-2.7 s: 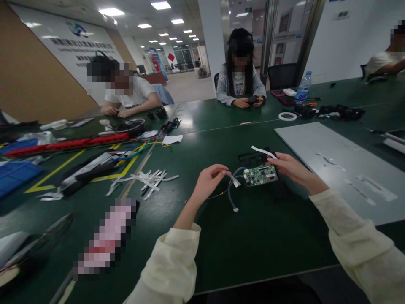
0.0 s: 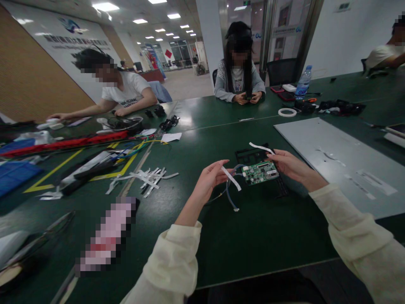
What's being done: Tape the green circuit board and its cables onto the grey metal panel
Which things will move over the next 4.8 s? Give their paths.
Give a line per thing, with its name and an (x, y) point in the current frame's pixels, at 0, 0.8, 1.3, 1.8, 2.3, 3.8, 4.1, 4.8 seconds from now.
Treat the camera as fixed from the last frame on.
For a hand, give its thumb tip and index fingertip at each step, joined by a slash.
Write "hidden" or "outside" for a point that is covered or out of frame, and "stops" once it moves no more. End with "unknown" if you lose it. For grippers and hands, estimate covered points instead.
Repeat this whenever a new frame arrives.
green circuit board with black bracket and cables: (259, 172) (255, 171) (246, 191) (244, 188) (244, 188) (243, 191) (244, 193) (233, 178)
grey metal panel: (345, 164) (345, 164) (345, 164) (345, 164) (345, 164) (345, 164) (348, 165) (327, 165)
short white tape strip: (232, 178) (228, 176) (218, 197) (219, 194) (218, 194) (216, 201) (216, 203) (209, 195)
wavy white tape strip: (261, 148) (258, 150) (247, 165) (250, 170) (250, 171) (247, 171) (247, 171) (237, 156)
long white tape strip: (330, 156) (330, 156) (330, 156) (328, 156) (327, 156) (211, 184) (208, 183) (192, 176)
left hand: (221, 161)/(229, 161) (232, 175)/(233, 167) (221, 165)/(226, 167) (224, 169)/(226, 168) (226, 169)/(229, 169) (229, 178)/(228, 173) (228, 177)/(228, 173) (218, 165)/(218, 161)
right hand: (268, 157)/(266, 156) (263, 158)/(262, 157) (252, 175)/(247, 173) (320, 140)/(321, 136) (330, 154)/(331, 156) (266, 149)/(269, 138) (296, 151)/(306, 146) (280, 164)/(286, 153)

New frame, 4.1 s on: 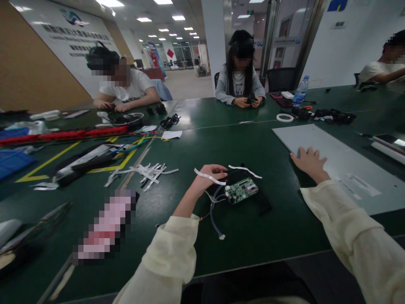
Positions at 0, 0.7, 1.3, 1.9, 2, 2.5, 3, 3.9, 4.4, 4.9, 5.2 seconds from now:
green circuit board with black bracket and cables: (241, 190) (232, 175) (228, 163) (228, 166) (228, 169) (236, 175) (240, 181) (256, 162) (252, 169) (250, 172) (249, 174)
grey metal panel: (337, 167) (319, 166) (283, 176) (261, 187) (260, 187) (251, 186) stops
short white tape strip: (215, 198) (208, 190) (211, 187) (211, 189) (212, 192) (215, 196) (218, 196) (229, 165) (226, 176) stops
wavy white tape strip: (245, 170) (236, 155) (232, 143) (234, 145) (235, 146) (243, 154) (246, 160) (264, 148) (260, 156) (257, 161) (256, 162)
long white tape strip: (209, 177) (196, 169) (190, 168) (191, 168) (192, 169) (198, 172) (207, 174) (199, 175) (201, 177) (203, 182) (203, 183)
left hand: (227, 175)/(227, 171) (219, 162)/(218, 159) (215, 157)/(214, 153) (215, 159)/(215, 155) (217, 159)/(216, 156) (223, 163)/(224, 160) (227, 165)/(226, 161) (226, 171)/(227, 169) (224, 179)/(220, 187) (222, 187)/(217, 192) (218, 189)/(214, 193)
right hand: (292, 154)/(300, 149) (276, 165)/(282, 155) (251, 207)/(245, 184) (256, 242)/(236, 222) (255, 228)/(238, 219) (258, 192)/(251, 192) (258, 190)/(251, 178) (271, 173)/(268, 168) (266, 176)/(261, 172) (266, 179)/(264, 173) (266, 182)/(263, 174)

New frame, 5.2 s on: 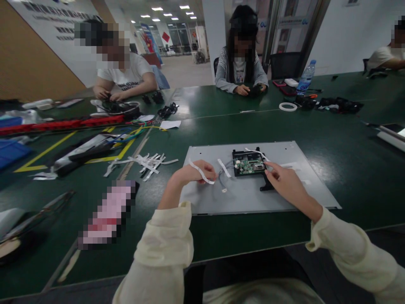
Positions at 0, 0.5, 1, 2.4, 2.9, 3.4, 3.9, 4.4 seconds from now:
wavy white tape strip: (257, 152) (257, 153) (257, 153) (254, 151) (255, 150) (255, 150) (265, 152) (285, 148)
long white tape strip: (201, 172) (209, 169) (229, 186) stops
left hand: (217, 180)/(213, 183) (219, 153)/(221, 153) (243, 174)/(248, 167) (241, 172)/(246, 167) stops
right hand: (266, 173)/(263, 164) (268, 173)/(263, 166) (267, 176)/(263, 166) (267, 154)/(263, 154) (268, 156)/(264, 155) (266, 159)/(266, 158) (272, 155)/(269, 156) (275, 146)/(271, 146)

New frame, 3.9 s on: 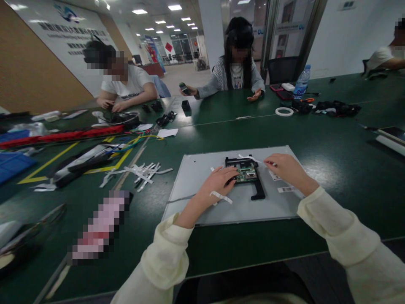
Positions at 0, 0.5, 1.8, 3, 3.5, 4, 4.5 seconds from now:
wavy white tape strip: (258, 161) (277, 158) (251, 160) stops
long white tape strip: (221, 196) (221, 196) (239, 177) (236, 178) (238, 178) (237, 179) (255, 159)
left hand: (234, 181)/(240, 175) (234, 181)/(240, 174) (249, 162)/(249, 161) (247, 164)/(247, 159) (247, 164)/(247, 157) (247, 170)/(249, 158) (244, 160)/(248, 152)
right hand: (266, 164)/(264, 164) (268, 155)/(264, 155) (261, 168)/(258, 169) (262, 172)/(257, 173) (266, 168)/(262, 173) (243, 184)/(243, 183) (258, 166)/(255, 166)

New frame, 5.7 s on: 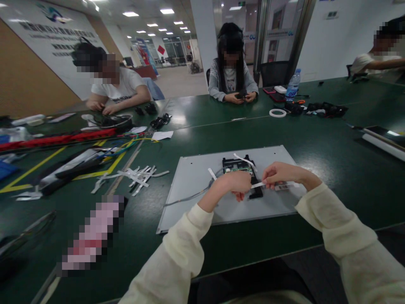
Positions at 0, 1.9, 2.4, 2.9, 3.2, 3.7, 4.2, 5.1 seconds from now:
right hand: (264, 185)/(264, 186) (262, 185)/(266, 183) (265, 184)/(268, 181) (263, 174)/(266, 174) (257, 168)/(261, 169) (258, 166)/(261, 168) (257, 166)/(261, 168) (258, 165)/(257, 167)

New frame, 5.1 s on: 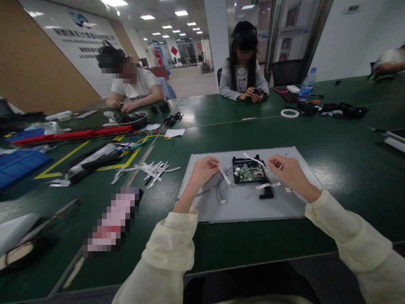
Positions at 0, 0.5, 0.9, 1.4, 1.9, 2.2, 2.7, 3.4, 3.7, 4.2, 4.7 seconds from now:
short white tape strip: (224, 175) (223, 177) (220, 175) (220, 173) (220, 174) (223, 172) (226, 164) (216, 167) (218, 169) (221, 174) (222, 176)
left hand: (219, 168)/(219, 164) (220, 169)/(220, 163) (220, 168)/(220, 164) (219, 167)/(219, 164) (216, 162)/(216, 156) (222, 167)/(218, 169) (224, 184)/(222, 187) (223, 164)/(224, 166) (224, 165)/(225, 165) (222, 167)/(226, 168) (226, 171)/(227, 171)
right hand: (269, 164)/(268, 167) (253, 180)/(247, 171) (230, 186)/(228, 186) (232, 182)/(232, 183) (232, 176)/(231, 176) (233, 173)/(231, 174) (236, 165)/(235, 167) (231, 182)/(224, 180) (227, 186)/(224, 186) (228, 187)/(226, 189) (229, 190)/(227, 192)

